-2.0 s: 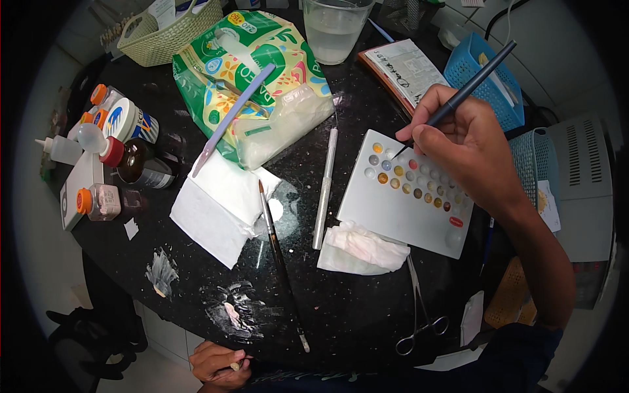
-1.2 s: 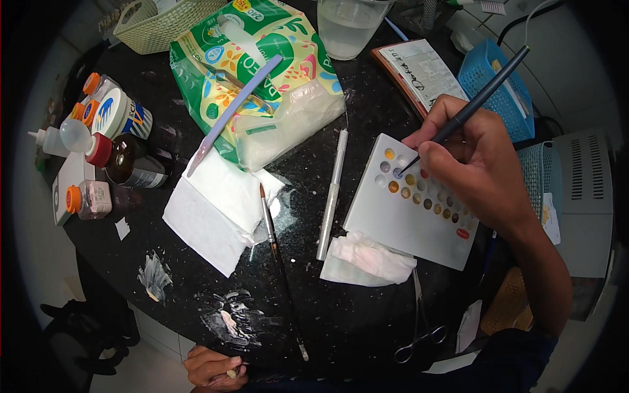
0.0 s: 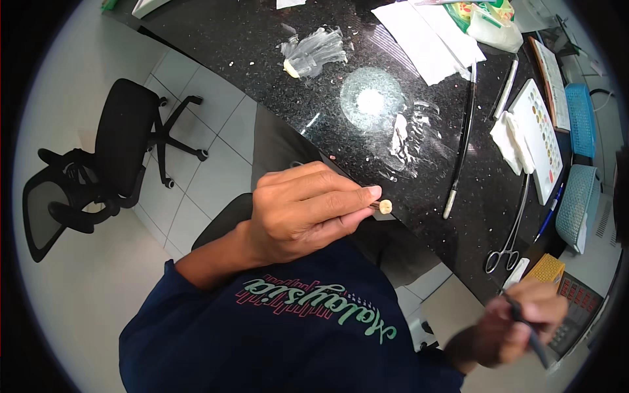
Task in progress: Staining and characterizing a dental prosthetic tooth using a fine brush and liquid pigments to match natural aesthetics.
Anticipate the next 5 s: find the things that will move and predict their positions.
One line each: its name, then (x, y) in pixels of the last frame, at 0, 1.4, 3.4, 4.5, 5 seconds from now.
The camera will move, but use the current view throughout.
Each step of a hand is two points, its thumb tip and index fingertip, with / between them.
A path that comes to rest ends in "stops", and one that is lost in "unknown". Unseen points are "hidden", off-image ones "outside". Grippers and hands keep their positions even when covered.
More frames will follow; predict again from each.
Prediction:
dark blue fine-tipped brush: (523, 324) (450, 282) stops
right hand: (516, 332)/(533, 306) (426, 257)/(448, 254) (415, 261)/(438, 254) stops

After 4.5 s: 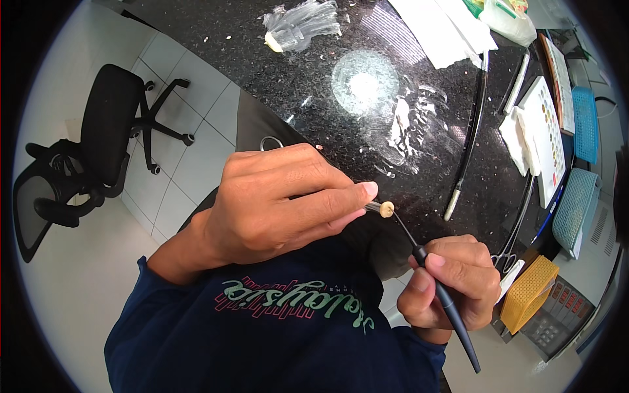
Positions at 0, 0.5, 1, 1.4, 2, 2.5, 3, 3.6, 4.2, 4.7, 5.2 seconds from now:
dark blue fine-tipped brush: (439, 290) (439, 290) (440, 291) (435, 290) (499, 327) (491, 307) (587, 292) (583, 109) (581, 105) stops
steel forceps clamping a prosthetic tooth: (372, 206) (372, 206) (373, 207) (366, 206) (311, 185) (318, 185) (287, 177) (271, 211) (268, 213) stops
left hand: (353, 205)/(370, 188) (353, 204)/(369, 187) (354, 205)/(368, 188) (350, 203)/(368, 189) (314, 189)/(333, 182) (320, 192)/(337, 186) (295, 184)/(299, 179) (288, 209)/(286, 197) (286, 213)/(279, 205) stops
right hand: (403, 261)/(433, 256) (404, 263)/(435, 261) (403, 263)/(434, 259) (403, 264)/(431, 260) (503, 308)/(510, 306) (499, 286)/(500, 292) (587, 265)/(592, 251) (562, 106)/(560, 105) stops

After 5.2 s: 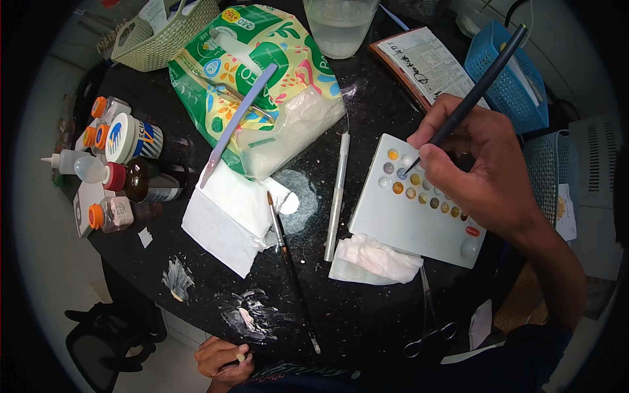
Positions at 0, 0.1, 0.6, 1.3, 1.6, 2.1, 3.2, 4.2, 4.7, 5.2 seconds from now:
dark blue fine-tipped brush: (470, 100) (471, 102) (578, 239) outside outside (319, 392) outside (526, 345) (497, 118) (479, 109)
steel forceps clamping a prosthetic tooth: (239, 359) (239, 358) (245, 343) (266, 341) (268, 341) (270, 342) (269, 342) (263, 343) (255, 347) (255, 352)
left hand: (249, 352)/(243, 352) (250, 351)/(243, 351) (254, 342)/(248, 338) (265, 338)/(257, 339) (265, 339)/(257, 338) (266, 340)/(258, 339) (265, 340)/(257, 339) (260, 340)/(254, 339) (258, 343)/(253, 341) (259, 347)/(253, 341)
right hand: (432, 154)/(430, 150) (433, 156)/(431, 152) (521, 247)/(516, 226) (302, 378)/(310, 378) (301, 375)/(305, 377) (303, 372)/(305, 375) (300, 372)/(302, 377) (504, 341)/(518, 292) (450, 131)/(445, 128) (437, 143)/(434, 142)

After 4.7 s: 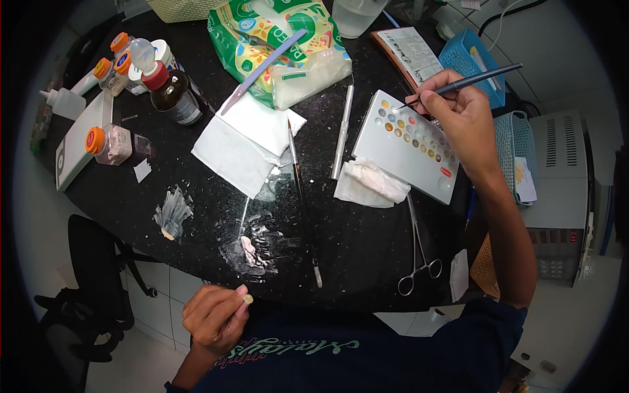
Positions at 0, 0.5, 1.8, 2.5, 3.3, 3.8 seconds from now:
dark blue fine-tipped brush: (460, 84) (447, 79) (326, 333) stops
steel forceps clamping a prosthetic tooth: (245, 301) (244, 307) (257, 291) stops
right hand: (426, 92)/(422, 91) (415, 101)/(413, 101) (302, 320)/(305, 310) (294, 318)/(299, 308) stops

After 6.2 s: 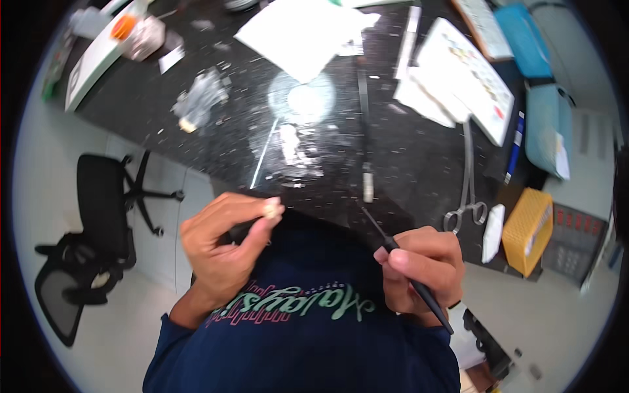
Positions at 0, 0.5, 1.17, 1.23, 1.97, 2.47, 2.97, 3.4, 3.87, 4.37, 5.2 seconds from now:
dark blue fine-tipped brush: (409, 270) (501, 282) (499, 284) (498, 290) (489, 288) (491, 290) (574, 195) (532, 38) (509, 28) (510, 30) (565, 271)
steel forceps clamping a prosthetic tooth: (268, 212) (347, 272) (358, 294) (358, 289) (349, 242) (345, 252) (315, 252) (273, 248) (266, 253) (265, 258) (283, 218)
left hand: (271, 216)/(273, 203) (350, 241)/(356, 231) (364, 258)/(367, 253) (365, 259)/(364, 250) (357, 255)/(339, 247) (347, 264)/(338, 253) (311, 251)/(317, 243) (292, 255)/(293, 245) (294, 248)/(288, 243) (290, 252)/(283, 246) (294, 216)/(292, 204)
right hand: (377, 261)/(392, 250) (499, 263)/(504, 257) (503, 264)/(506, 257) (506, 267)/(510, 258) (495, 256)/(505, 249) (495, 259)/(505, 249) (562, 163)/(559, 154) (502, 35)/(494, 32) (481, 39)/(477, 41) (479, 42)/(476, 43) (562, 287)/(558, 247)

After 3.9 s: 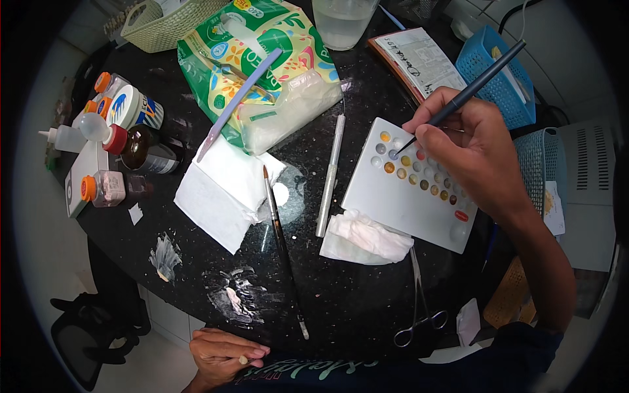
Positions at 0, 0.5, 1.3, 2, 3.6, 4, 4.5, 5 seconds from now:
dark blue fine-tipped brush: (462, 98) (464, 100) outside (300, 382) stops
steel forceps clamping a prosthetic tooth: (243, 360) (245, 361) (253, 334) stops
left hand: (265, 355)/(260, 352) (264, 356)/(257, 353) (262, 333)/(257, 327) (258, 336)/(257, 332) stops
right hand: (424, 132)/(420, 134) (422, 137)/(420, 137) outside (283, 368)/(288, 368) (284, 366)/(281, 366) stops

